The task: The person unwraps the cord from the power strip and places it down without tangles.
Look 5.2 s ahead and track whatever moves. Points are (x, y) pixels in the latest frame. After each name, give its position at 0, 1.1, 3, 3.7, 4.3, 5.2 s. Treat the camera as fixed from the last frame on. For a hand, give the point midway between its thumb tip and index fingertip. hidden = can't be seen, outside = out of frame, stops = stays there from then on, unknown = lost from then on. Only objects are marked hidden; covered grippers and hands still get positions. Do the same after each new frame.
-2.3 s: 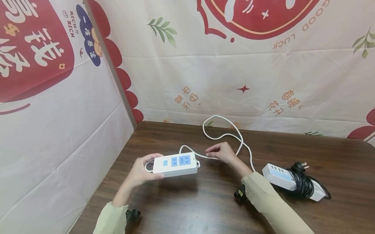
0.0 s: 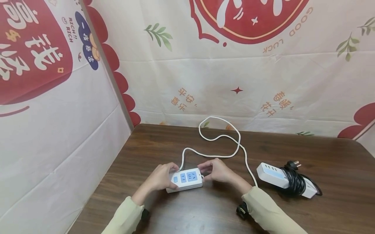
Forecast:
white USB power strip with black cord: (287, 180) (287, 180) (290, 180) (289, 175) (294, 180) (288, 192)
left hand: (185, 178) (230, 160) (279, 172) (274, 166) (278, 154) (292, 161)
right hand: (205, 174) (253, 155) (309, 183) (313, 178) (320, 182) (312, 189)

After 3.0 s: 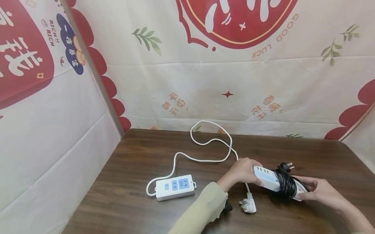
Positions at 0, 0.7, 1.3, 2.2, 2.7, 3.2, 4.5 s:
white USB power strip with black cord: (280, 183) (279, 179) (284, 184) (279, 195) (282, 190) (286, 186) (290, 185)
left hand: (269, 176) (264, 170) (268, 157) (282, 164) (273, 155) (257, 163) (221, 177)
right hand: (298, 186) (302, 181) (308, 185) (301, 193) (307, 191) (310, 188) (316, 188)

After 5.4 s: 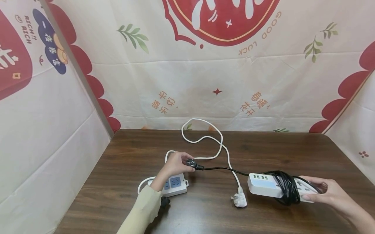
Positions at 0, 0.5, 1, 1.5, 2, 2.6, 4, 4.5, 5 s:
white USB power strip with black cord: (281, 187) (289, 184) (284, 181) (282, 180) (279, 177) (275, 172) (261, 164) (257, 161) (253, 161)
left hand: (200, 166) (189, 161) (190, 165) (213, 159) (231, 159) (245, 160) (250, 163) (245, 159) (242, 159)

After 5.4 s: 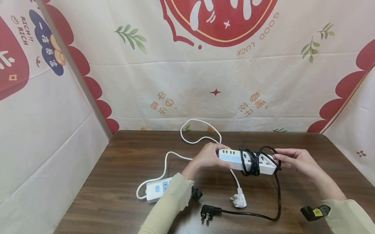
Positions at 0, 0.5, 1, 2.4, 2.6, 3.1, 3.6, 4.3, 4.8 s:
white USB power strip with black cord: (248, 161) (245, 158) (244, 154) (246, 155) (245, 155) (246, 157) (246, 160) stops
right hand: (280, 154) (286, 153) (291, 158) (287, 166) (286, 164) (286, 159) (296, 153) (300, 149) (288, 150)

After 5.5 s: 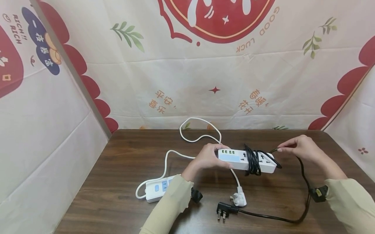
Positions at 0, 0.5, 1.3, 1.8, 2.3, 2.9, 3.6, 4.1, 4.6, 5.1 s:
white USB power strip with black cord: (247, 161) (247, 166) (239, 156) (238, 153) (235, 148) (239, 151) (239, 150) (239, 151) (239, 153) (243, 158)
left hand: (237, 159) (238, 163) (230, 157) (230, 154) (227, 151) (230, 153) (230, 153) (230, 153) (231, 154) (233, 158)
right hand: (284, 151) (293, 141) (310, 148) (317, 155) (324, 165) (312, 158) (281, 156) (275, 153) (272, 153) (273, 147)

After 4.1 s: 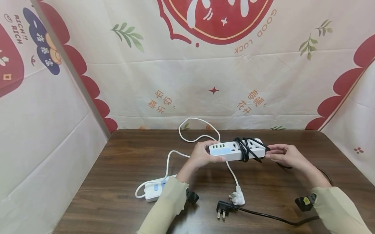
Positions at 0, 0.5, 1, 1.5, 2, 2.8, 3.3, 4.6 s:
white USB power strip with black cord: (237, 150) (238, 152) (241, 157) (241, 159) (240, 159) (238, 155) stops
left hand: (228, 152) (229, 153) (232, 158) (231, 159) (231, 159) (230, 156) stops
right hand: (273, 152) (270, 152) (271, 146) (275, 138) (282, 137) (296, 144) (296, 151) (289, 151)

